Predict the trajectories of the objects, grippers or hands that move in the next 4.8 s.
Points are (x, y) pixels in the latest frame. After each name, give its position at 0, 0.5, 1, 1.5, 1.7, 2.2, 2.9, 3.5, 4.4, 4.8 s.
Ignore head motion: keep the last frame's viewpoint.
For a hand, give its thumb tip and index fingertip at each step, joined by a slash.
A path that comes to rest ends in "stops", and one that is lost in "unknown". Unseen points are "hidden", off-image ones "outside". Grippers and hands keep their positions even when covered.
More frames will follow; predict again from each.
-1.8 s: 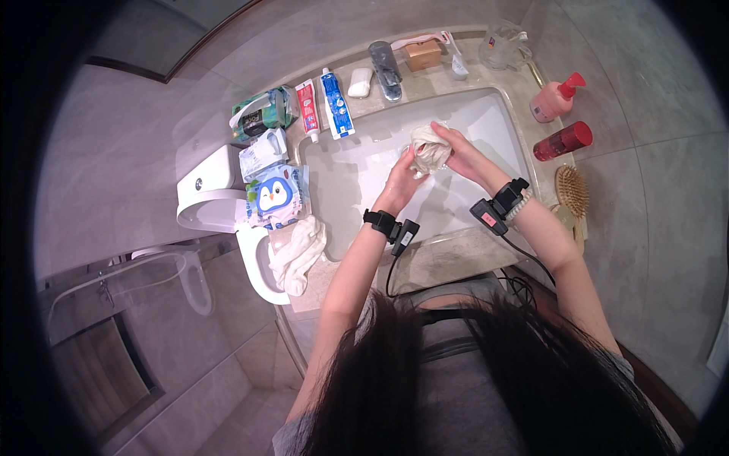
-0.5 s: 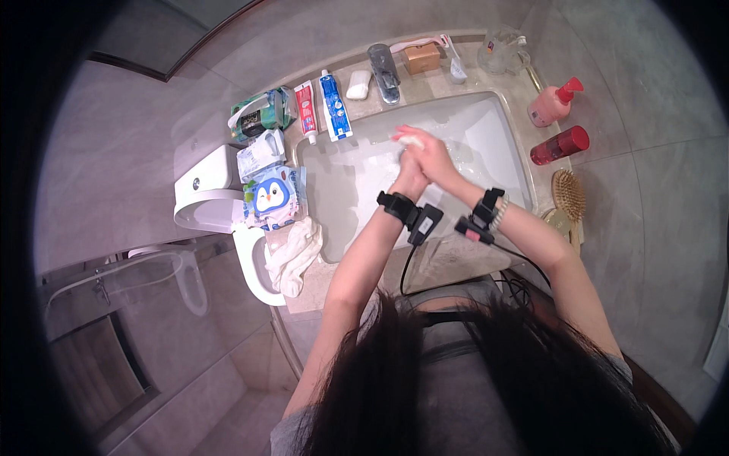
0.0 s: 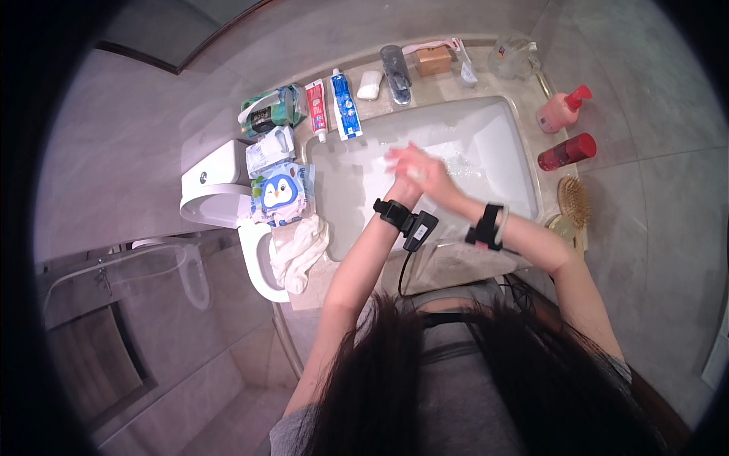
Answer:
small white cloth: (412, 169) (421, 146) (421, 146) (420, 143) (412, 156) (414, 154) (424, 149) (422, 142) (428, 157) (424, 153)
left hand: (412, 149)/(420, 142) (424, 146)/(428, 141) (416, 139)/(426, 140) (411, 146)/(421, 143) (412, 140)/(423, 138) (403, 141)/(415, 133) (395, 137)/(404, 139) (423, 132)/(437, 132) (416, 147)/(434, 147) (441, 159)/(444, 165)
right hand: (406, 164)/(399, 163) (412, 146)/(401, 139) (417, 142)/(403, 133) (414, 148)/(404, 136) (414, 144)/(405, 133) (415, 140)/(405, 130) (423, 141)/(419, 139) (415, 141)/(412, 135) (430, 173)/(424, 158) (427, 155)/(420, 147)

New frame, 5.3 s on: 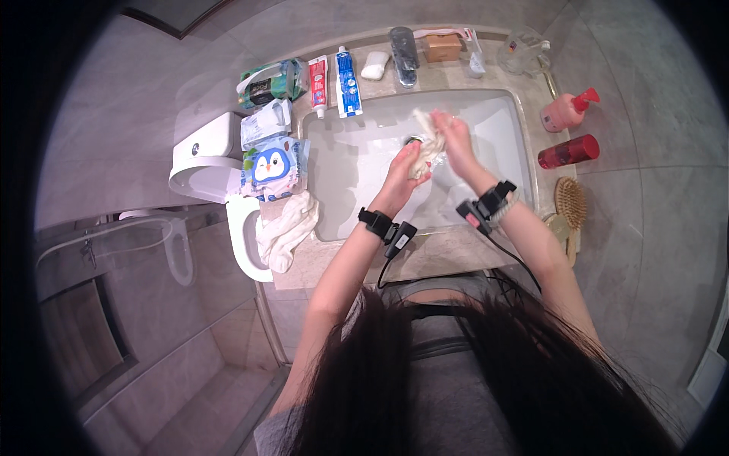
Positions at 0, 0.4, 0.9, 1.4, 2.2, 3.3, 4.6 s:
small white cloth: (428, 146) (421, 129) (422, 143) (428, 143) (436, 136) (436, 145) (435, 122)
left hand: (415, 147)/(422, 141) (419, 124)/(430, 124) (414, 127)/(424, 130) (418, 135)/(428, 147) (411, 164)/(412, 175) (417, 147)/(420, 146) (437, 110)/(449, 113)
right hand: (432, 121)/(426, 119) (421, 122)/(417, 116) (425, 139)/(416, 128) (433, 117)/(433, 127) (471, 89)/(465, 104) (451, 118)/(444, 120) (446, 119)/(439, 108)

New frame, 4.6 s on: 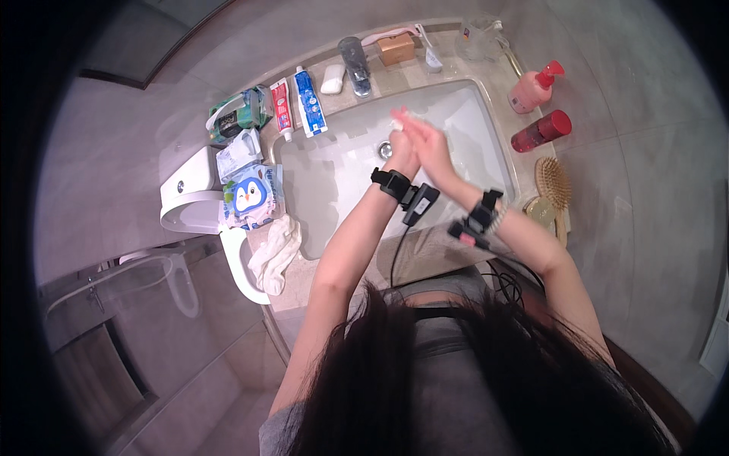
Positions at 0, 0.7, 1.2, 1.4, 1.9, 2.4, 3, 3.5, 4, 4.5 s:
small white cloth: (399, 125) (478, 95) (522, 79) (522, 83) (526, 90) (447, 145) (373, 124) (373, 125) (374, 142) (388, 137)
left hand: (401, 113)/(413, 113) (492, 114)/(479, 85) (531, 71)/(533, 72) (533, 83)/(530, 75) (536, 87)/(537, 80) (440, 106)/(455, 114) (363, 106)/(375, 106) (359, 110)/(373, 115) (357, 125)/(366, 120) (376, 122)/(386, 129)
right hand: (408, 121)/(400, 111) (482, 85)/(482, 84) (538, 52)/(533, 56) (540, 53)/(537, 62) (539, 55)/(540, 57) (439, 99)/(434, 108) (362, 61)/(368, 77) (366, 78)/(376, 84) (366, 130)/(355, 125) (383, 126)/(377, 122)

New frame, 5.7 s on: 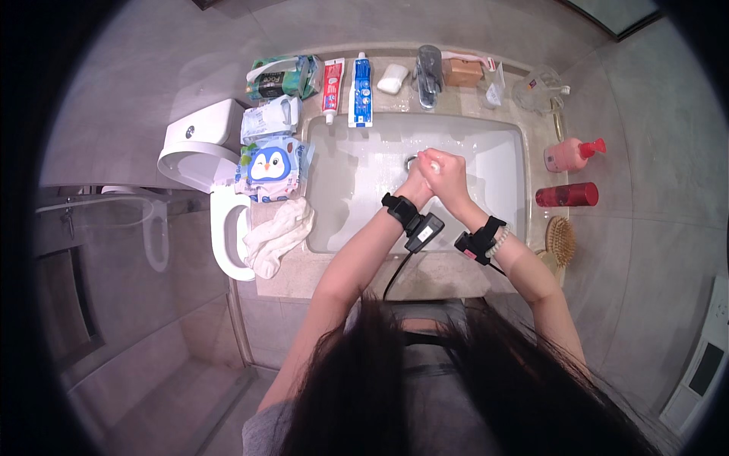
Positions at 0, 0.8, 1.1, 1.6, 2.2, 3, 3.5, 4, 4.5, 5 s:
small white cloth: (434, 166) (428, 174) (442, 182) (438, 170) (443, 165) (439, 180) (426, 173) (407, 169) (418, 168) (421, 182)
left hand: (432, 148)/(445, 151) (427, 149)/(438, 147) (430, 147)/(442, 146) (433, 143)/(428, 142) (433, 148)/(445, 150) (433, 154)/(447, 156) (417, 157)/(449, 176) (417, 163)/(423, 170) (423, 181)/(427, 179) (424, 190)/(427, 186)
right hand: (431, 153)/(433, 150) (430, 151)/(420, 142) (435, 150)/(423, 142) (446, 157)/(434, 155) (449, 136)/(446, 139) (434, 148)/(434, 151) (426, 175)/(424, 168) (431, 170)/(419, 171) (436, 154)/(437, 141) (442, 138)/(434, 152)

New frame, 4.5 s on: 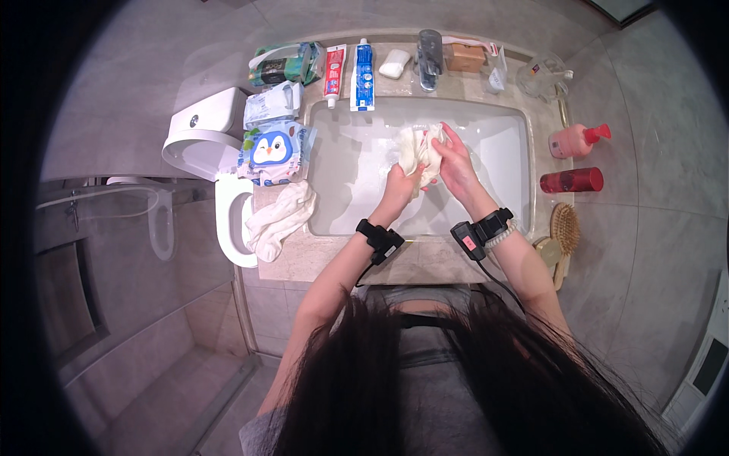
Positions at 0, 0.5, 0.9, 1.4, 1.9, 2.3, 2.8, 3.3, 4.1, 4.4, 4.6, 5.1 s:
small white cloth: (420, 152) (423, 165) (424, 171) (418, 168) (411, 135) (415, 164) (431, 157) (436, 165) (441, 162) (439, 170) (442, 158) (422, 148)
left hand: (426, 164)/(429, 162) (426, 173)/(429, 169) (414, 159)/(420, 156) (373, 132)/(385, 141) (417, 131)/(420, 119) (377, 120)/(385, 137) (412, 161)/(409, 147) (436, 175)/(439, 170) (442, 167)/(438, 156) (443, 170)/(437, 166) (443, 177)/(439, 166) (392, 139)/(393, 142)
right hand: (438, 137)/(440, 125) (444, 121)/(436, 135) (470, 118)/(464, 133) (469, 144)/(463, 136) (430, 167)/(422, 158) (427, 178)/(425, 175) (459, 135)/(446, 131) (450, 120)/(448, 136) (439, 131)/(436, 152) (451, 125)/(447, 148) (452, 124)/(452, 136) (447, 154)/(441, 151)

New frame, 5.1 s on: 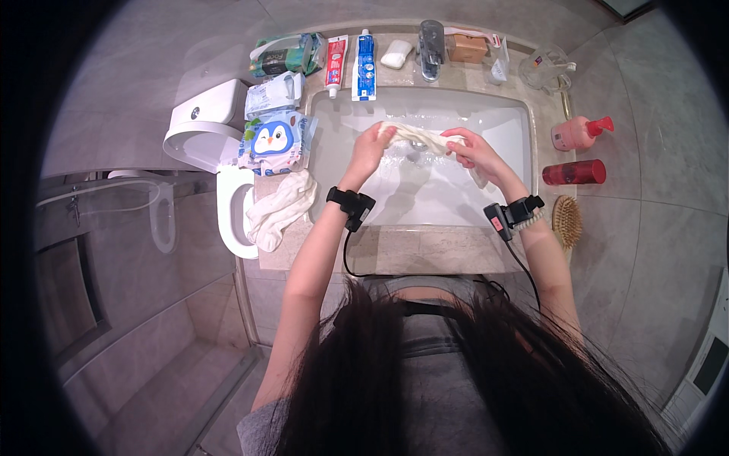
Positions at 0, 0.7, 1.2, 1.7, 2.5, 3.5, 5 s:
small white cloth: (424, 138) (442, 139) (430, 135) (443, 156) (443, 103) (420, 125) (420, 133)
left hand: (394, 128)/(394, 132) (410, 154)/(419, 158) (435, 145)/(438, 140) (446, 162)/(442, 174) (450, 100)/(452, 101) (416, 111)/(426, 111) (412, 115)/(424, 116)
right hand: (449, 144)/(443, 141) (489, 114)/(482, 126) (437, 161)/(434, 152) (457, 110)/(450, 122) (448, 64)/(443, 64) (416, 97)/(415, 101) (418, 112)/(418, 118)

